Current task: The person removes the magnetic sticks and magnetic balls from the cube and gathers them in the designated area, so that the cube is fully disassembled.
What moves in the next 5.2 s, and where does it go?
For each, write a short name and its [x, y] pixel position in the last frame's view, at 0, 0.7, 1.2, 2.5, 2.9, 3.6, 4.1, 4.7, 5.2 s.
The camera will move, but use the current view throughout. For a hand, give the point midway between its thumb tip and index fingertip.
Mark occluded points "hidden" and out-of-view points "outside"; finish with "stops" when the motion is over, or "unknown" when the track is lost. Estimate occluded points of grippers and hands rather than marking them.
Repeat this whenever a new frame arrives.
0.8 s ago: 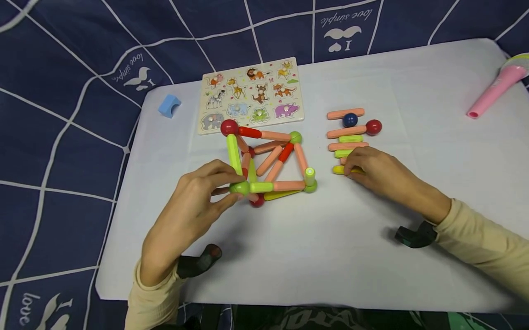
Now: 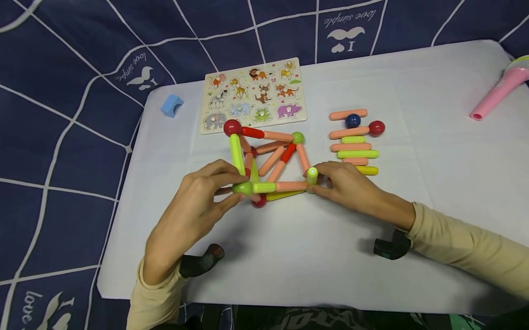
magnetic stick-and-ball structure: [270, 165] [271, 165] [273, 165] [270, 165] [269, 169] [276, 178] [274, 174] stops
long lime-green magnetic stick: [312, 177] [332, 174] [362, 178] stops
green magnetic ball: [243, 188] [243, 188] [242, 189] [242, 188] [268, 194] [313, 174] stops
long lime-green magnetic stick: [237, 156] [237, 156] [237, 156] [237, 156] [244, 173] [278, 187] [293, 180] [296, 182] [298, 183]
short red magnetic stick: [248, 171] [248, 171] [248, 171] [248, 171] [267, 178] [295, 188] [295, 188] hidden hidden
short lime-green magnetic stick: [264, 188] [264, 188] [264, 188] [264, 188] [283, 185] [303, 163] [302, 169] stops
long peach magnetic stick: [249, 159] [249, 159] [249, 159] [249, 159] [258, 176] [272, 200] hidden hidden hidden
long peach magnetic stick: [291, 186] [291, 186] [291, 186] [291, 186] [299, 172] [295, 153] stops
red magnetic ball: [232, 128] [232, 128] [232, 128] [233, 128] [220, 151] [242, 199] [239, 198] stops
short red magnetic stick: [252, 133] [252, 133] [252, 133] [252, 133] [238, 148] [246, 183] stops
long peach magnetic stick: [279, 137] [279, 137] [279, 137] [279, 137] [259, 141] [243, 171] stops
left hand: [244, 194] [243, 194] [244, 194] [224, 130] [219, 154] [247, 203] [298, 182] [305, 183] [305, 185]
right hand: [306, 185] [334, 177] [373, 182] [315, 193] [315, 172] [297, 146] [315, 163] [304, 177] [303, 179]

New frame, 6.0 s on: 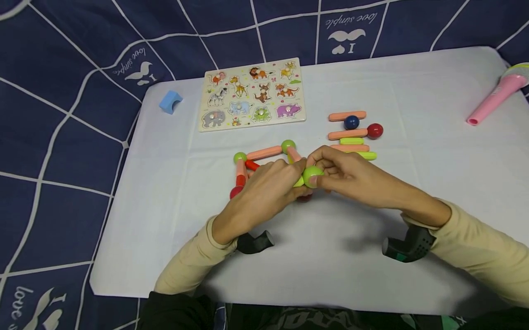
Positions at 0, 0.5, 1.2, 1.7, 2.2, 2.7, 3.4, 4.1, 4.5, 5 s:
green magnetic ball: [313, 177] [315, 175] [375, 116] [365, 122] stops
long lime-green magnetic stick: [298, 182] [297, 182] [296, 184] [273, 189] [270, 189] [269, 192] [380, 138] [393, 147] stops
left hand: [306, 190] [308, 186] [303, 186] [260, 191] [237, 204] stops
right hand: [306, 178] [311, 174] [374, 112] [369, 104] [266, 193] [264, 195] [376, 140] [394, 139] [306, 175] [279, 193]

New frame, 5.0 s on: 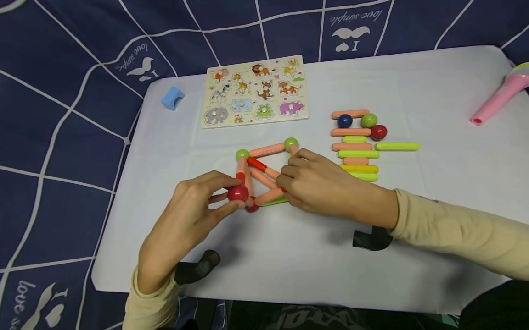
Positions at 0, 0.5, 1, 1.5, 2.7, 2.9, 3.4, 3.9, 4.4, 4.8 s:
short red magnetic stick: [284, 190] [291, 181] [300, 169] [395, 159] stops
short lime-green magnetic stick: [306, 168] [306, 168] [306, 168] [306, 168] hidden hidden [321, 158] [394, 166] [393, 167] [397, 167]
right hand: [283, 191] [281, 191] [293, 176] [385, 162] [295, 161] [293, 163] [311, 158] [386, 167] [382, 170] [308, 192]

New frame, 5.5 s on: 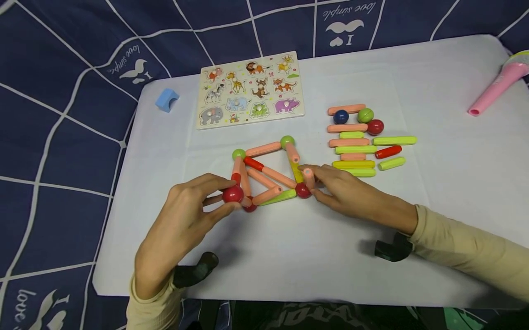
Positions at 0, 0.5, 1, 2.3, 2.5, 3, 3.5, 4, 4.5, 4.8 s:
long peach magnetic stick: [310, 179] [352, 187] [354, 181] [344, 184] stops
long peach magnetic stick: [266, 195] [266, 195] [266, 195] [276, 199] [278, 199] [354, 192] hidden hidden hidden hidden
right hand: [303, 185] [362, 191] [368, 190] [255, 202] [278, 204] [348, 198] [330, 180] [285, 149] [290, 143] [292, 145]

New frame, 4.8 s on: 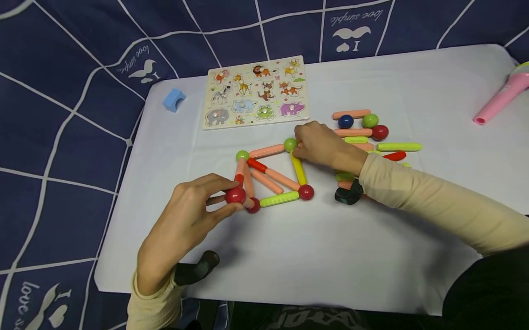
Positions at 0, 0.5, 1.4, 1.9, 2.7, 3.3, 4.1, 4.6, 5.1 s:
long peach magnetic stick: [299, 147] [370, 169] [402, 182] [408, 183] stops
red magnetic ball: [236, 195] [235, 195] [236, 195] [237, 195] [252, 199] [293, 184] [297, 185] [369, 128] [400, 126]
short red magnetic stick: [239, 180] [239, 180] [239, 180] [239, 180] [247, 186] [274, 190] [279, 190] stops
long peach magnetic stick: [241, 167] [241, 167] [241, 167] [241, 167] [241, 175] [253, 197] hidden hidden hidden
left hand: [237, 205] [236, 202] [237, 203] [229, 176] [235, 172] [240, 206] [293, 197] [299, 197] [290, 200]
right hand: [297, 147] [356, 172] [383, 187] [310, 199] [304, 187] [299, 167] [288, 193] [363, 132] [399, 123]

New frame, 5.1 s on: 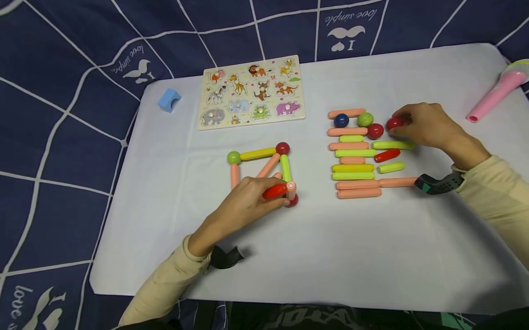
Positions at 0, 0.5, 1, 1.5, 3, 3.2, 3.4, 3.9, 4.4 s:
short red magnetic stick: [274, 192] [274, 191] [263, 195] [268, 189] hidden [390, 171] stops
long peach magnetic stick: hidden [256, 198] hidden hidden [263, 200] [264, 202] [260, 207] [283, 219] [403, 192]
left hand: [286, 199] [274, 202] [265, 203] [269, 205] [244, 215] stops
right hand: [394, 122] [308, 156] [254, 200] [265, 194] [323, 179] [276, 199] [265, 204] [285, 222] [409, 195]

